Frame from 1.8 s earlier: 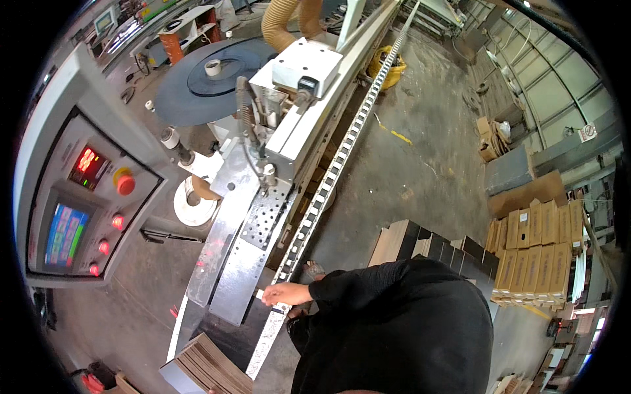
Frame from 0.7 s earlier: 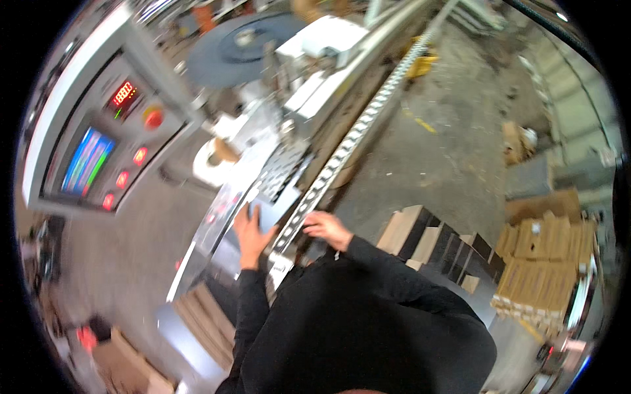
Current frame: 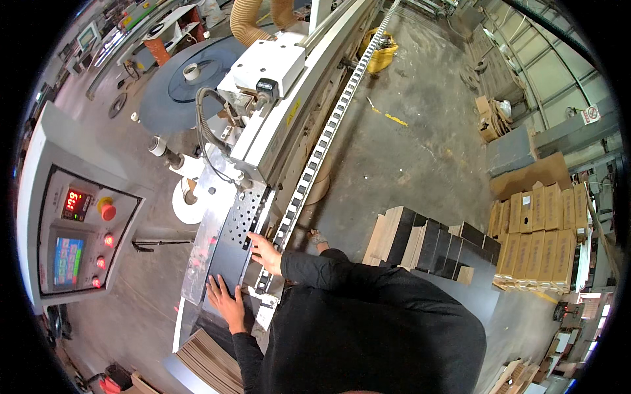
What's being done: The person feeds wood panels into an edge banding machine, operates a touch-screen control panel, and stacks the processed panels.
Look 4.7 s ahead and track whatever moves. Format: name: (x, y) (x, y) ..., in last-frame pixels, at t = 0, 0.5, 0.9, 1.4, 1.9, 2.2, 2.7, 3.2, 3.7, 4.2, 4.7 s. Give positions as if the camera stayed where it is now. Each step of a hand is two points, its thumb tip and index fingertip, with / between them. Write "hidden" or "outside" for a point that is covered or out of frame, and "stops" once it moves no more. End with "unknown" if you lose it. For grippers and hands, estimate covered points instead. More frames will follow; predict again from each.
dark gray wood panel: (233, 258) (233, 255) (239, 247) (266, 204) hidden hidden hidden hidden hidden hidden hidden
dark gray wood panel: (183, 375) (183, 375) (183, 375) (183, 375) (183, 375) (183, 375) (183, 375) (186, 363) (241, 275) (232, 256) (232, 260)
left hand: (237, 288)/(218, 276) (240, 279)/(217, 270) (246, 260)/(222, 252) (253, 234)/(228, 236) (216, 330)/(188, 342) (210, 366)/(194, 382) (209, 378)/(200, 389) (208, 374)/(183, 379) (258, 289)/(228, 280) (242, 282)/(219, 279) (236, 292)/(219, 284)
right hand: (248, 233)/(247, 235) (260, 224)/(258, 229) (275, 201)/(271, 207) (289, 165)/(285, 172) (300, 148)/(298, 152) (277, 214)/(275, 199) (280, 225)/(276, 211) (282, 223)/(277, 210) (289, 209)/(285, 208) (260, 226)/(257, 234) (262, 219)/(257, 233)

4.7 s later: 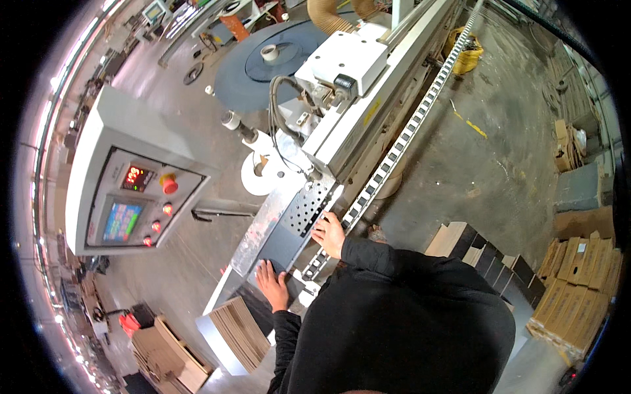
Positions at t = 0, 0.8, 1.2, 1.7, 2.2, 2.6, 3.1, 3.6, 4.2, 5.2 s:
dark gray wood panel: (287, 243) (316, 209) hidden hidden hidden hidden hidden hidden hidden hidden
dark gray wood panel: (221, 346) (221, 346) (221, 346) (221, 346) (216, 321) (285, 262) (281, 247) (287, 236) (328, 204) hidden
left hand: (283, 272)/(268, 261) (309, 230)/(291, 232) (284, 266)/(272, 262) (226, 335)/(208, 345) (237, 326)/(210, 325) (306, 263)/(283, 247) (296, 254)/(279, 245) (295, 256)/(280, 246) (325, 215)/(312, 209) (236, 334)/(214, 344)
right hand: (325, 210)/(318, 221) (358, 161)/(346, 173) (339, 208)/(341, 193) (339, 220)/(339, 208) (344, 218)/(344, 206) (340, 214)/(341, 203) (324, 212)/(320, 219) (341, 198)/(326, 212) (373, 152)/(357, 168) (356, 203)/(358, 188)

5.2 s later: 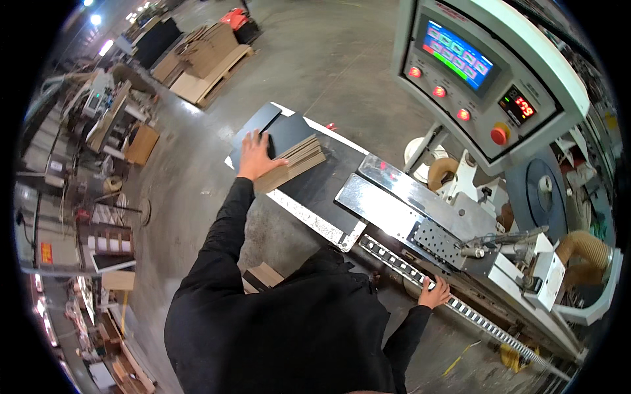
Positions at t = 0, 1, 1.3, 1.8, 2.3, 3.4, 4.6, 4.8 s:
dark gray wood panel: (283, 136) (407, 223) (403, 220) (412, 227) (432, 253) hidden hidden hidden
dark gray wood panel: hidden (307, 151) (307, 151) (307, 151) (307, 151) (307, 151) (409, 230) (405, 225)
left hand: (285, 159)/(267, 131) (399, 239)/(410, 219) (387, 230)/(398, 212) (386, 226)/(399, 211) (409, 239)/(415, 219) (269, 161)/(259, 140) (388, 228)/(395, 205) (377, 221)/(388, 204)
right hand: (426, 277)/(436, 277) (432, 264)/(427, 258) (430, 259)/(419, 249) (445, 267)/(430, 254) (468, 282)/(451, 266) (422, 271)/(424, 273) (424, 249)/(416, 243) (425, 249)/(415, 243)

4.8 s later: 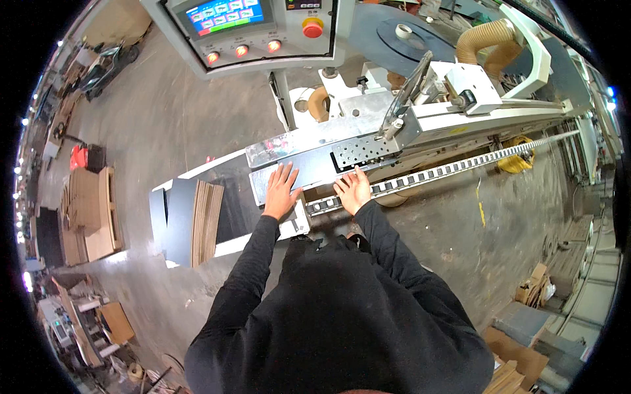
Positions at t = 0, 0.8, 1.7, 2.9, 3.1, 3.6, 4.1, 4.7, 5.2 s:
dark gray wood panel: (314, 168) (356, 160) hidden hidden hidden hidden hidden hidden hidden
dark gray wood panel: (180, 222) (180, 222) (180, 222) (202, 191) (282, 190) (330, 166) (315, 168) (350, 168) hidden
left hand: (302, 188)/(296, 168) (326, 180)/(319, 160) (318, 188)/(311, 175) (206, 226)/(185, 200) (270, 217)/(262, 184) (326, 180)/(318, 159) (296, 187)/(294, 166) (334, 175)/(320, 153) (281, 183)/(275, 174)
right hand: (356, 167)/(348, 171) (397, 159)/(373, 164) (403, 173)/(389, 170) (358, 193)/(347, 194) (369, 196)/(357, 195) (366, 169)/(353, 171) (363, 165)/(348, 169) (407, 154)/(383, 158) (366, 181)/(373, 171)

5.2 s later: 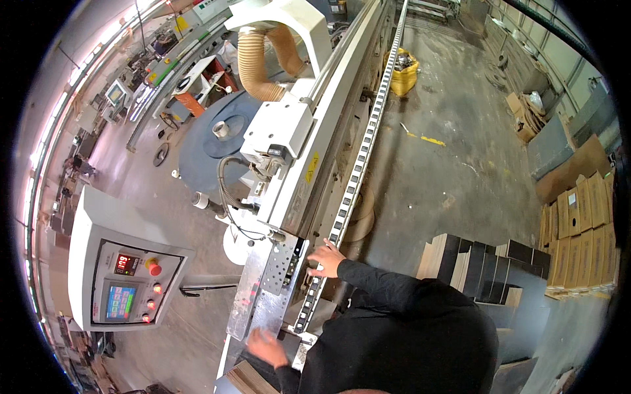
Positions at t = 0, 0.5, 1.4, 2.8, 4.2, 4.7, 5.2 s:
dark gray wood panel: (226, 386) (231, 393) (267, 306) (292, 266) hidden hidden hidden
dark gray wood panel: hidden hidden outside outside (230, 382) (264, 310) (263, 311)
left hand: (264, 333)/(255, 330) outside (284, 312)/(266, 308) (291, 285)/(282, 290) (258, 384)/(229, 390) (291, 309)/(260, 300) (279, 327)/(258, 323)
right hand: (310, 270)/(309, 255) (313, 278)/(311, 264) (299, 279)/(298, 279) (319, 225)/(313, 228) (320, 274)/(317, 259) (311, 271)/(309, 252) (297, 278)/(297, 278)

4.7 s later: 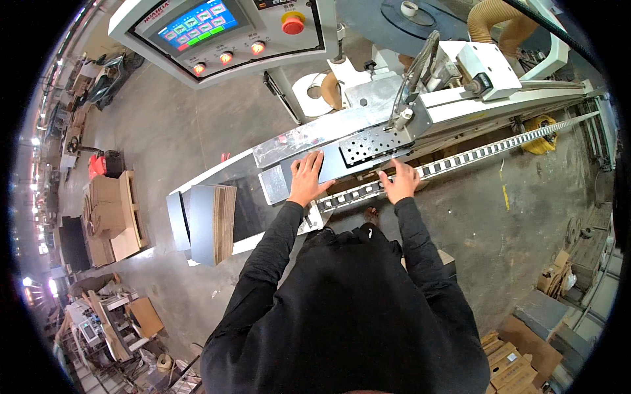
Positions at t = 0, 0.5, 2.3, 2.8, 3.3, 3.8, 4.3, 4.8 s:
dark gray wood panel: (202, 225) (202, 225) hidden (200, 204) (287, 178) (333, 161) (324, 164) (348, 158)
left hand: (334, 184)/(321, 152) (306, 188)/(293, 167) (232, 186)/(216, 181) (210, 218)/(197, 214) (284, 206)/(263, 172) (340, 174)/(325, 148) (303, 187)/(302, 168) (330, 178)/(324, 156)
right hand: (381, 175)/(394, 161) (370, 168)/(363, 167) (395, 171)/(406, 159) (398, 168)/(406, 160) (403, 167)/(413, 160) (380, 169)/(383, 164) (384, 163)/(369, 164) (416, 155)/(393, 157)

